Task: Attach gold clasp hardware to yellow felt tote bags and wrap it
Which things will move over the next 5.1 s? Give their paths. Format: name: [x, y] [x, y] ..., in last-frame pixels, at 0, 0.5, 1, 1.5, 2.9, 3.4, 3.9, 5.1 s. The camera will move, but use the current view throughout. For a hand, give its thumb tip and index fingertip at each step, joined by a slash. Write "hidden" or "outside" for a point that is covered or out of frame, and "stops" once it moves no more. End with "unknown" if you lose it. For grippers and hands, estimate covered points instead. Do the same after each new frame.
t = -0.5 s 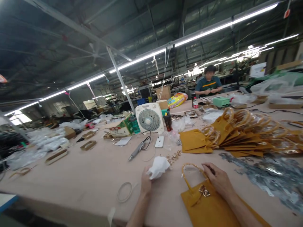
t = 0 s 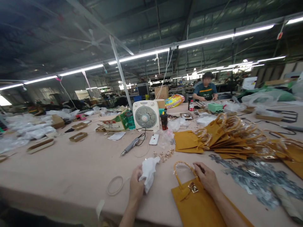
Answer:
thin white plastic bag: [149, 172] [141, 170] [146, 166] [148, 167] [152, 158] [156, 161] [150, 161] [151, 153]
yellow felt tote bag with gold clasp: [199, 205] [199, 205] [199, 205] [199, 205] [199, 205] [212, 210] [211, 205] [211, 205]
left hand: [145, 175]/[143, 177] [135, 164]/[137, 164] [143, 156]/[142, 156] [148, 161]/[147, 159] [151, 149]/[154, 147] [153, 152]/[157, 150] [142, 149]/[144, 149] [139, 132]/[140, 134]
right hand: [195, 166]/[192, 165] [194, 167]/[193, 165] [195, 167]/[193, 166] [195, 167]/[193, 165] [195, 166]/[193, 165] [172, 171]/[171, 167] [160, 170]/[159, 171] [164, 167]/[163, 166]

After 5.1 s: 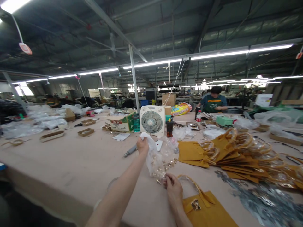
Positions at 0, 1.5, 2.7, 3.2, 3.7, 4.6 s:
thin white plastic bag: [154, 159] [146, 176] [165, 160] [164, 170] [167, 169] [167, 161]
left hand: [145, 135]/[146, 138] [159, 157]/[157, 157] [161, 149]/[162, 149] [162, 165]/[163, 165] [158, 163]/[162, 161] [161, 159]/[165, 153]
right hand: [167, 176]/[165, 174] [166, 179]/[165, 172] [173, 173]/[169, 172] [169, 172]/[167, 171] [172, 173]/[168, 171] [172, 174]/[172, 168]

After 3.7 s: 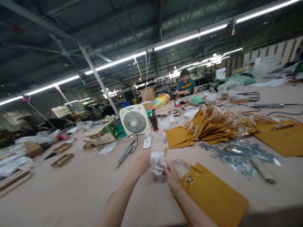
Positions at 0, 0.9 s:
thin white plastic bag: [158, 163] [156, 155]
left hand: [149, 160]/[152, 157] [150, 156]/[152, 149]

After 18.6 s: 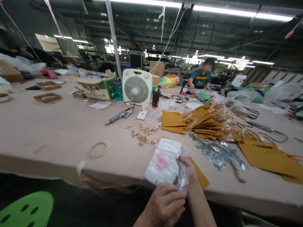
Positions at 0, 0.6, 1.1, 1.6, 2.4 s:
white plastic packet with pink label: [166, 165] [167, 167] [170, 169] [179, 170] [183, 160]
left hand: [183, 207]/[187, 203] [158, 176]/[152, 161] [168, 179]/[160, 165] [178, 182]/[173, 163] [174, 151]/[166, 141]

